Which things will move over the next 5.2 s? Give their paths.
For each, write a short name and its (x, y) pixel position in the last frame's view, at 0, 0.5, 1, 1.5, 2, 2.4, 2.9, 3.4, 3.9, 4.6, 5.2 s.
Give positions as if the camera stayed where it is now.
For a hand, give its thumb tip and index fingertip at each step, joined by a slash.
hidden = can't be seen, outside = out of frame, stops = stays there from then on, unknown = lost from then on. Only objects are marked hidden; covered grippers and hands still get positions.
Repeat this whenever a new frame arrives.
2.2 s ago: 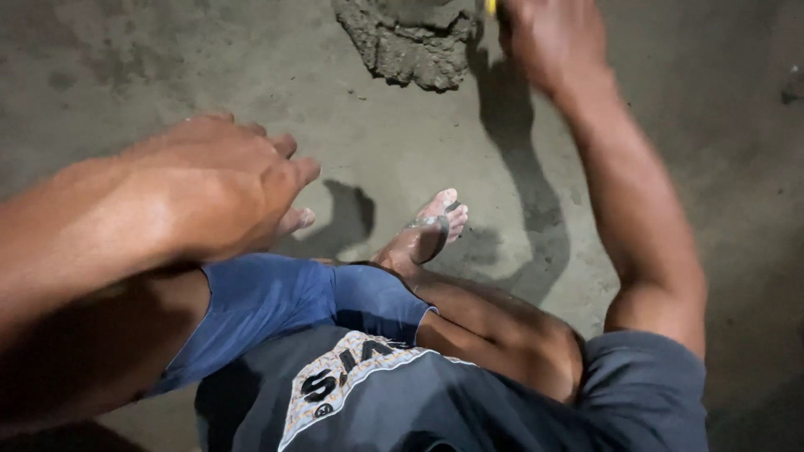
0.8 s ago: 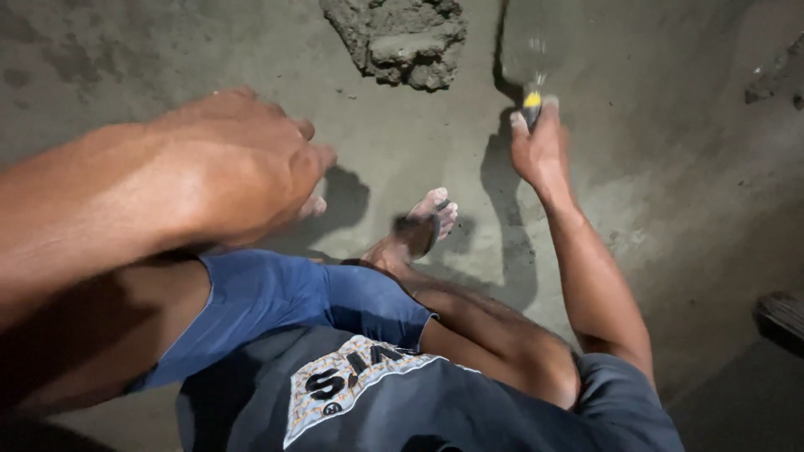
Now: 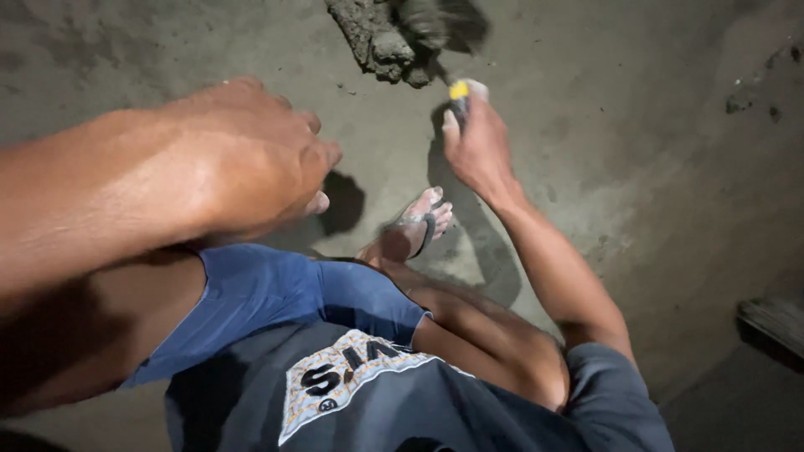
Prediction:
trowel with yellow and black handle: (440, 60) (473, 126) (453, 80) (445, 99) (399, 89) (410, 86) (328, 109) (370, 83) (346, 83) (368, 34) (452, 70)
heap of grey mortar: (387, 38) (399, 35) (416, 41) (421, 37) (407, 39) (411, 34) (406, 41) (416, 37) (416, 40) (426, 32) (410, 31)
left hand: (324, 204)/(298, 172) (322, 202)/(291, 171) (338, 213)/(317, 170) (340, 207)/(314, 167) (334, 207)/(316, 169) (329, 210)/(304, 179) (330, 207)/(308, 185) (330, 212)/(304, 182) (325, 207)/(299, 174) (342, 206)/(317, 183) (329, 201)/(303, 169)
right hand: (453, 117)/(465, 89) (508, 137)/(528, 141) (492, 92)/(513, 93) (470, 99)/(485, 127) (423, 111)/(445, 129) (444, 106)/(457, 135) (354, 120)/(353, 146) (398, 102)/(390, 132) (370, 103)/(359, 124) (390, 43)/(366, 68) (496, 100)/(475, 122)

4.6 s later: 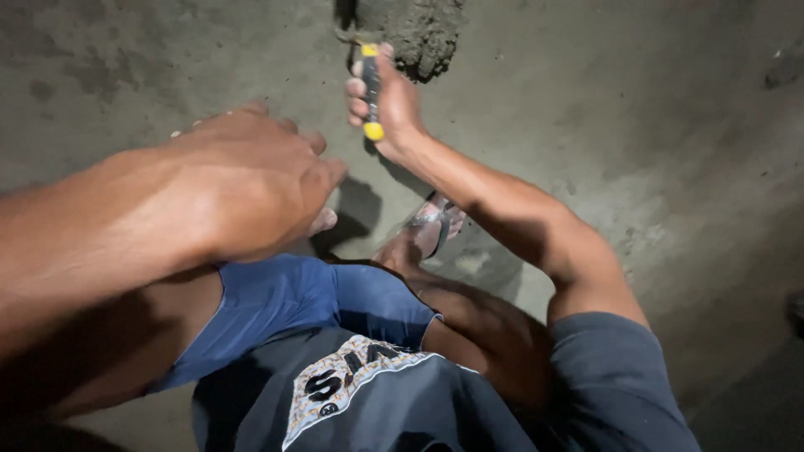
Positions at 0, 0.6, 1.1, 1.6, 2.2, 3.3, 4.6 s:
trowel with yellow and black handle: (358, 40) (442, 70) hidden hidden (531, 0) (481, 45) (466, 60)
heap of grey mortar: (417, 33) (400, 33) (408, 31) (408, 31) (408, 31) (408, 31) (405, 45)
left hand: (331, 215)/(308, 193) (319, 210)/(295, 180) (309, 224)/(289, 194) (332, 202)/(306, 170) (327, 194)/(308, 165) (322, 202)/(301, 174) (336, 206)/(314, 173)
right hand: (381, 47)/(359, 74) (488, 96)/(469, 121) outside (541, 21)/outside (543, 36)/(555, 21) (473, 84)/(478, 81) (510, 63)/(531, 44)

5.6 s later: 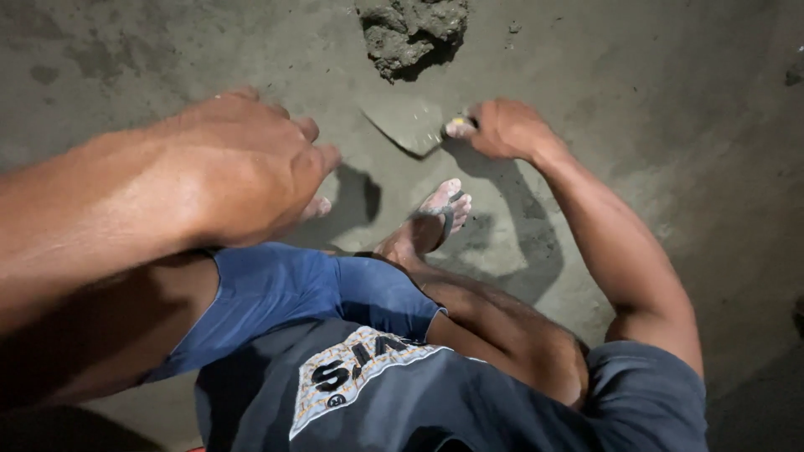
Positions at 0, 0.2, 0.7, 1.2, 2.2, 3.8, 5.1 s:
trowel with yellow and black handle: (420, 126) (412, 80) (421, 80) (380, 123) (441, 53) hidden (539, 74)
heap of grey mortar: (412, 35) (406, 32) (418, 27) (411, 32) (408, 27) (404, 21) (404, 21)
left hand: (329, 210)/(311, 169) (329, 210)/(310, 173) (324, 211)/(304, 176) (326, 209)/(317, 170) (324, 207)/(306, 175) (322, 213)/(301, 176) (303, 209)/(280, 177)
right hand: (452, 127)/(476, 141) (441, 88)/(465, 98) (468, 92)/(488, 117) (410, 133)/(416, 156) (475, 63)/(467, 90) (569, 3)/outside (529, 120)/(546, 112)

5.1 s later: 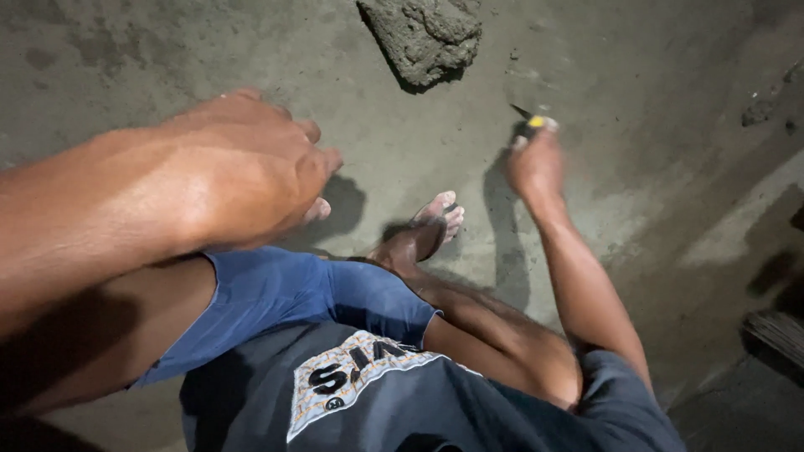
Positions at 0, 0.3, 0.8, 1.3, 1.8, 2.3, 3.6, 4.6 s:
trowel with yellow and black handle: (535, 98) (478, 77) (484, 82) (443, 112) (450, 92) (466, 84) (421, 106) (484, 69)
left hand: (326, 210)/(303, 178) (330, 219)/(306, 189) (343, 219)/(314, 184) (341, 215)/(326, 174) (348, 219)/(329, 177) (350, 213)/(331, 173) (347, 211)/(320, 179) (348, 208)/(329, 171)
right hand: (524, 140)/(540, 133) (474, 119)/(483, 117) (505, 135)/(490, 119) (471, 148)/(473, 152) (520, 94)/(513, 94) (508, 105)/(514, 101) (452, 137)/(453, 135) (557, 90)/(551, 57)

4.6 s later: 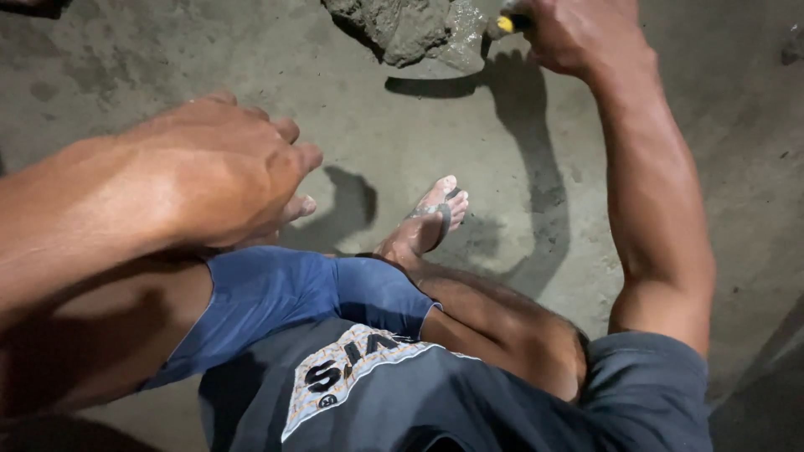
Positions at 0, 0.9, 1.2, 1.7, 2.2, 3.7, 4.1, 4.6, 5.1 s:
trowel with yellow and black handle: (460, 45) (565, 20) outside (498, 31) (509, 26) (509, 24) (537, 41) (467, 29) (411, 60)
heap of grey mortar: (392, 28) (380, 23) (380, 23) (380, 23) (380, 23) (380, 23) (380, 23) (382, 23) (351, 36)
right hand: (542, 57)/(531, 21) (524, 53)/(555, 70) (512, 27)/(529, 40) (496, 69)/(500, 62) (504, 58)/(507, 56) (531, 65)/(537, 57) (523, 98)/(553, 70) (479, 81)/(483, 68) (450, 99)/(435, 90)

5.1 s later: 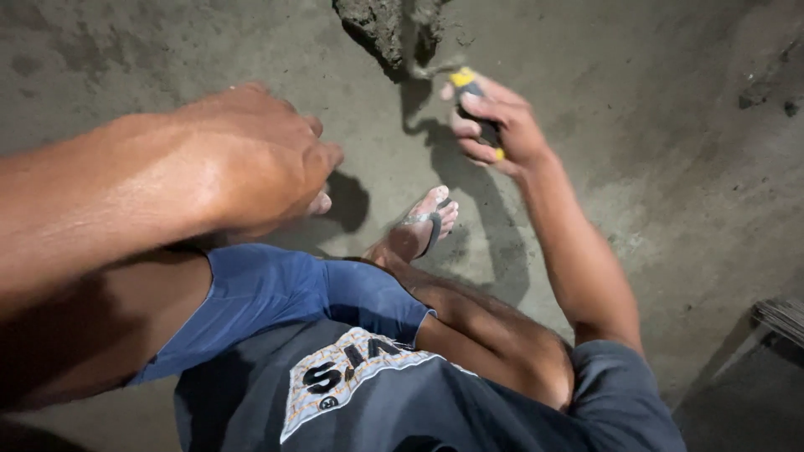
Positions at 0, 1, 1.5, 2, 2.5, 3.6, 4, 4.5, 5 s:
trowel with yellow and black handle: (430, 63) (425, 75) (401, 84) (350, 56) (415, 55) (497, 1) outside outside outside
heap of grey mortar: (389, 30) (395, 29) (412, 24) (396, 25) (406, 27) (398, 11) stops
left hand: (327, 204)/(304, 173) (327, 208)/(299, 171) (325, 203)/(299, 171) (328, 208)/(309, 172) (330, 204)/(304, 172) (326, 212)/(293, 181) (315, 196)/(291, 163) (281, 236)/(254, 206) (319, 203)/(294, 169)
right hand: (464, 104)/(449, 94) (463, 104)/(483, 94) (437, 104)/(437, 117) (358, 92)/(356, 97) (455, 72)/(436, 93) outside outside outside outside

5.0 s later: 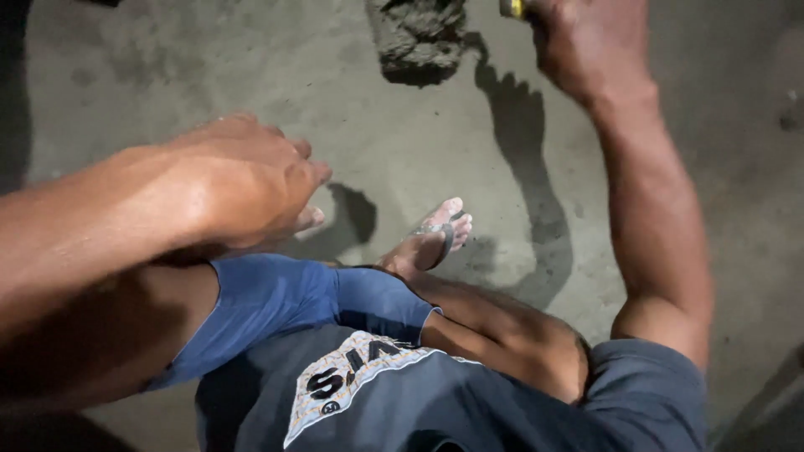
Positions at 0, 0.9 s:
right hand: (545, 22)/(539, 11) (515, 23)/(532, 21)

